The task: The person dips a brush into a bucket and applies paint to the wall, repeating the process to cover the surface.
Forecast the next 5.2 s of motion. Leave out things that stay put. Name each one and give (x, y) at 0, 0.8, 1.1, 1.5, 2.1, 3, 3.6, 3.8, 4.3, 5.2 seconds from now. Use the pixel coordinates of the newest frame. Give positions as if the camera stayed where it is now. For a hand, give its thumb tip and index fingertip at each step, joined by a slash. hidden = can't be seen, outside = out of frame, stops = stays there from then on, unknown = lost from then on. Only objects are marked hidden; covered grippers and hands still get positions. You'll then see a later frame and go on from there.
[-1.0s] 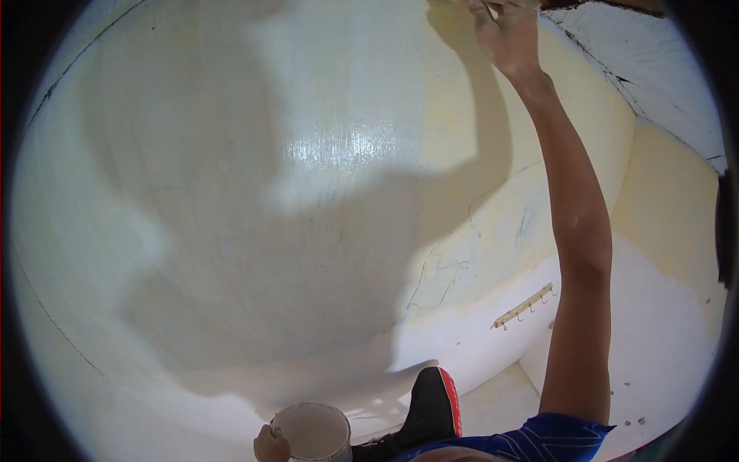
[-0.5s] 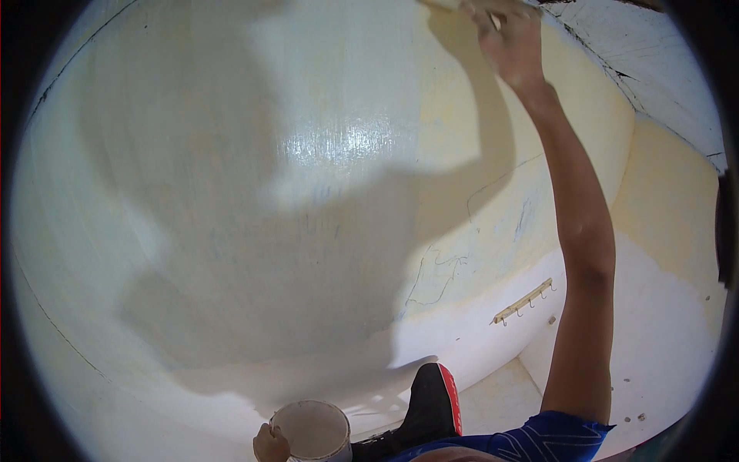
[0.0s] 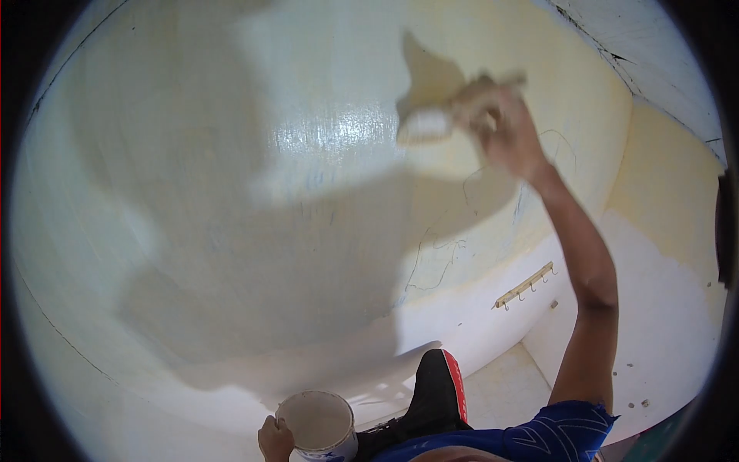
wide paintbrush with wooden handle: (455, 111) (465, 62) (477, 66) (482, 62) (466, 34) outside (450, 249) (444, 305) (407, 349) (302, 419)
right hand: (460, 117)/(456, 103) (459, 65)/(461, 55) (472, 73)/(473, 62) (474, 65)/(473, 57) outside outside (448, 249)/(450, 242) (439, 313)/(445, 305) (404, 371)/(414, 361) (309, 422)/(305, 419)

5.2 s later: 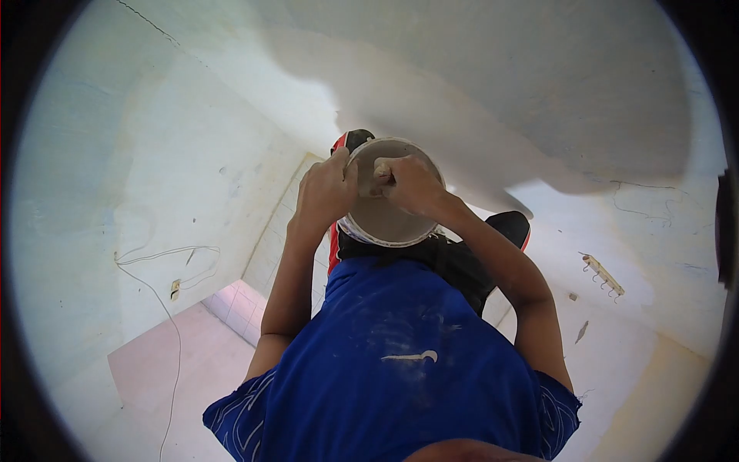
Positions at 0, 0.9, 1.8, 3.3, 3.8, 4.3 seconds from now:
wide paintbrush with wooden handle: (380, 179) (380, 196) (380, 219) (460, 182) (458, 183) (448, 185)
small white paint bucket: (390, 193) (392, 201) (397, 210) (401, 193) stops
left hand: (354, 163)/(343, 168) (353, 173)/(342, 183) (362, 188)/(351, 191) (366, 165)/(353, 169) stops
right hand: (384, 189)/(384, 182) (382, 195)/(385, 193) (387, 224)/(381, 215) (481, 175)/(470, 171) (470, 178)/(466, 173) (452, 180)/(453, 176)

